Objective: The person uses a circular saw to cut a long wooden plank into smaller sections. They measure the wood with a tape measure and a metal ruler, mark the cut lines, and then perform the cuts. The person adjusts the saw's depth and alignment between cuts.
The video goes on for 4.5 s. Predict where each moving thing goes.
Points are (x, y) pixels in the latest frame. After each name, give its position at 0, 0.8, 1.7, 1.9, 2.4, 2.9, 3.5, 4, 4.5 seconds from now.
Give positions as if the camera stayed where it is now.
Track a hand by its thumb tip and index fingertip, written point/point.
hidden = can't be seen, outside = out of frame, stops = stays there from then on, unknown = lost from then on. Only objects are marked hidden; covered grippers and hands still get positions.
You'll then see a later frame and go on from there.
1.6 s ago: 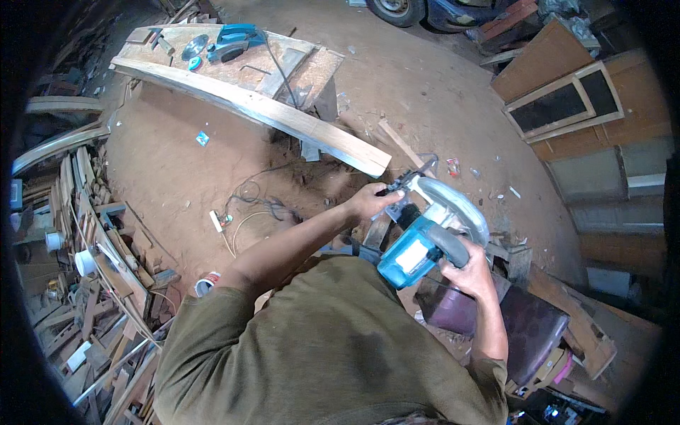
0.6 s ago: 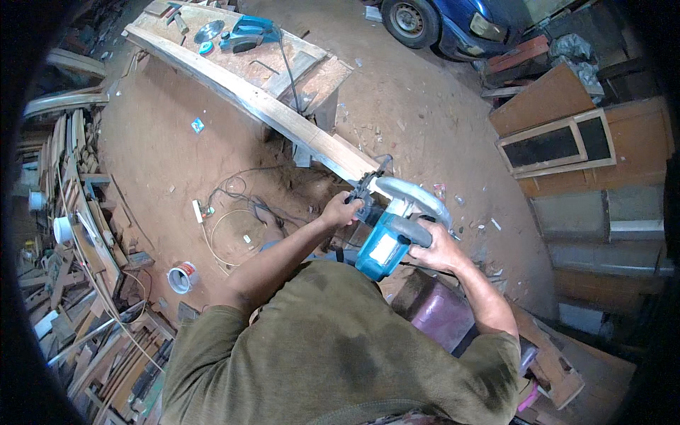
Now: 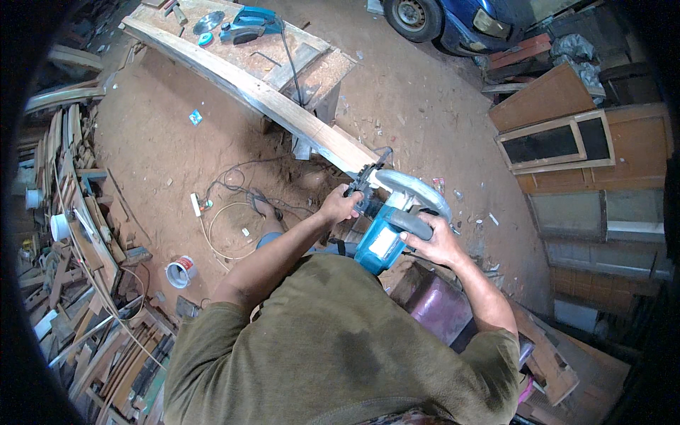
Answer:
blue circular saw with wooden guide: (395, 214) (381, 197) (368, 189) (363, 188) (354, 181) (345, 176) (335, 168) (329, 162) (385, 207)
left hand: (362, 194)/(357, 194) (350, 180)/(345, 181) (338, 173)/(335, 176) (334, 170)/(330, 174) (327, 164)/(324, 167) (320, 162)/(316, 164) (310, 156)/(308, 159) (307, 150)/(304, 155) (357, 188)/(353, 191)
right hand: (403, 237)/(409, 229) (387, 218)/(397, 214) (374, 209)/(387, 205) (371, 206)/(383, 202) (361, 199)/(372, 195) (349, 191)/(362, 188) (338, 184)/(349, 177) (329, 175)/(342, 173) (393, 226)/(404, 218)

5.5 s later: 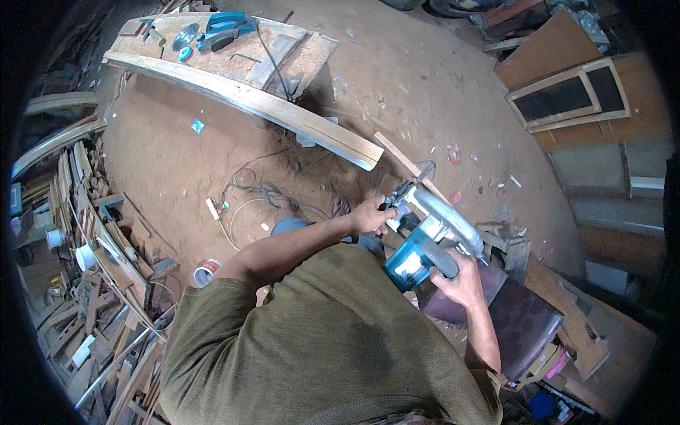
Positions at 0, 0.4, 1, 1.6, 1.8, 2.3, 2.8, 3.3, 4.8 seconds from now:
blue circular saw with wooden guide: (427, 235) (424, 232) (421, 226) (419, 224) (417, 223) (412, 219) (403, 212) (398, 209) (379, 196)
left hand: (399, 212)/(392, 212) (395, 209)/(390, 208) (388, 204)/(383, 204) (386, 201)/(380, 200) (385, 200)/(379, 200) (377, 198)/(373, 198) (367, 193)/(365, 195) (362, 191)/(358, 193) (344, 180)/(341, 183)
right hand: (434, 273)/(440, 254) (434, 276)/(439, 251) (433, 272)/(436, 250) (431, 268)/(436, 243) (433, 266)/(436, 245) (428, 260)/(431, 238) (421, 251)/(425, 228) (415, 246)/(419, 225) (386, 225)/(398, 213)

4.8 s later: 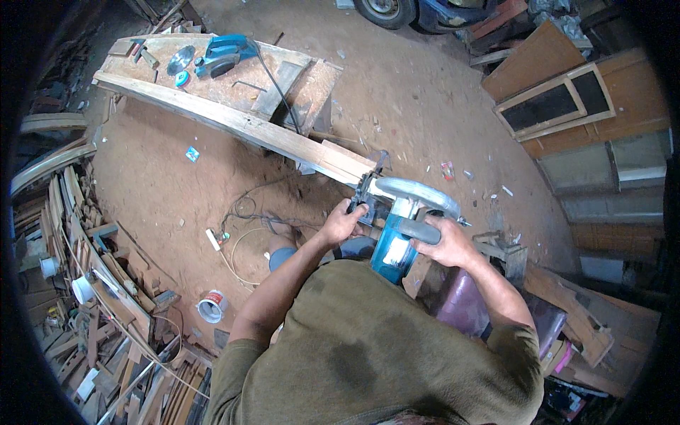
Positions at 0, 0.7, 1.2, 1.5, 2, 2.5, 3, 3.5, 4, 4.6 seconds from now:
blue circular saw with wooden guide: (402, 219) (388, 209) (374, 203) (365, 199) (348, 189) (336, 183) (327, 178) (317, 173) (309, 168) (379, 199)
left hand: (366, 206)/(361, 210) (352, 198)/(346, 199) (340, 190)/(336, 196) (333, 188)/(331, 194) (317, 177)/(316, 185) (305, 172)/(306, 179) (298, 168)/(298, 175) (289, 164)/(290, 171) (283, 161)/(283, 169) (346, 185)/(345, 192)
right hand: (415, 245)/(423, 233) (399, 234)/(405, 222) (383, 226)/(395, 218) (375, 222)/(387, 213) (352, 208)/(367, 204) (337, 203)/(349, 194) (327, 197)/(341, 189) (313, 190)/(327, 181) (301, 184)/(317, 178) (386, 222)/(395, 215)

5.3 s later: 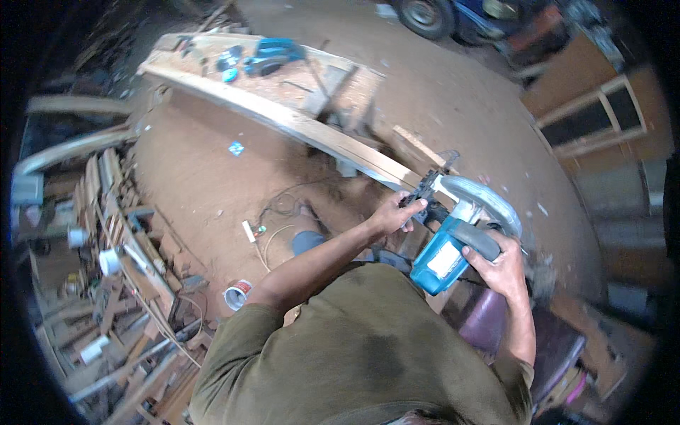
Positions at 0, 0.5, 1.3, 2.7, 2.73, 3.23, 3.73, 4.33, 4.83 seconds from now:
blue circular saw with wooden guide: (457, 223) (330, 120) (306, 111) stops
teal and pink tape measure: (231, 74) (231, 74) (245, 77) (373, 245) (374, 248) (406, 247) (405, 249) (401, 246) (361, 219)
left hand: (425, 204)/(422, 205) (249, 100)/(251, 104) (251, 81)/(240, 79) (354, 149)/(353, 141) (356, 151)/(356, 143) (324, 223)/(323, 219) (293, 242)/(290, 240) (289, 242)/(286, 241) (278, 239)/(275, 240)
right hand: (469, 253)/(477, 243) (328, 129)/(339, 124) (304, 125)/(317, 117) (362, 257)/(372, 228) (364, 259)/(374, 231) (407, 238)/(406, 235) (407, 238)/(407, 236) (401, 234)/(404, 233) (361, 208)/(366, 211)

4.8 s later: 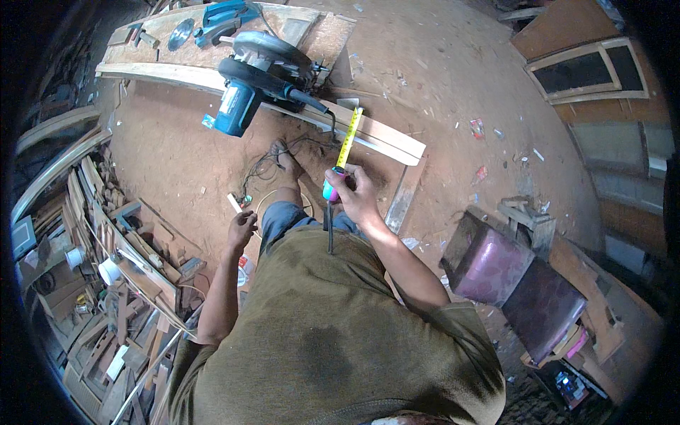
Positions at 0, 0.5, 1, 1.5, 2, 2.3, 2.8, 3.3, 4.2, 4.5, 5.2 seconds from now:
blue circular saw with wooden guide: (256, 74) (256, 74) (256, 74) (256, 74) (256, 74) (256, 74) (253, 75) (277, 83) (234, 32) (169, 58) (117, 91)
teal and pink tape measure: (333, 186) (322, 184) (321, 184) (333, 183) (340, 198) (235, 184) (179, 80) (222, 51) hidden hidden (217, 52)
left hand: (255, 214)/(254, 214) (248, 211)/(249, 211) (241, 216)/(240, 215) (236, 217)/(237, 215) (250, 225)/(251, 226) (219, 190)/(240, 189) (184, 66)/(192, 74) (231, 52)/(229, 47) (138, 20)/(165, 10) (107, 51)/(127, 42) (79, 92)/(86, 89)
right hand: (330, 175)/(339, 174) (318, 172)/(328, 173) (316, 177)/(329, 174) (328, 181)/(349, 165) (333, 192)/(349, 175) (236, 193)/(245, 156) (262, 90)/(267, 55) (295, 85)/(303, 76) (235, 38)/(223, 47) (171, 52)/(167, 63) (143, 50)/(135, 62)

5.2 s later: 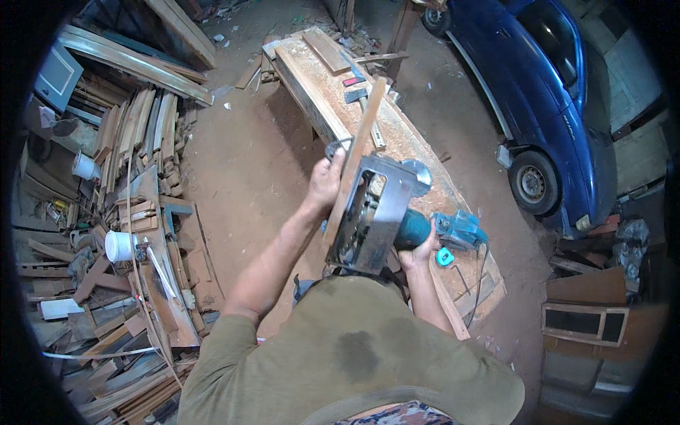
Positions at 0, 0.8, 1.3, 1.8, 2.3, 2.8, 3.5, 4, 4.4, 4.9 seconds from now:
blue circular saw with wooden guide: (374, 215) (340, 138) (338, 130) (332, 128) (335, 133) (348, 136) (352, 128) (350, 119) (349, 128) (352, 136)
metal try square with red handle: (356, 74) (356, 74) (356, 74) (356, 74) (356, 74) (356, 74) (357, 75) (355, 77) (394, 80) (423, 119)
left hand: (342, 150)/(355, 166) (324, 88)/(332, 96) (332, 90)/(338, 97) (330, 90)/(337, 96) (330, 91)/(337, 97) (340, 87)/(347, 96) (338, 96)/(346, 103) (333, 95)/(341, 101) (335, 94)/(343, 101) (336, 86)/(346, 92)
right hand: (435, 220)/(413, 211) (386, 139)/(383, 146) (366, 112)/(361, 114) (367, 121)/(367, 113) (367, 120)/(363, 119) (380, 117)/(378, 118) (362, 90)/(366, 88) (355, 85)/(362, 85) (398, 92)/(397, 93) (432, 129)/(428, 134)

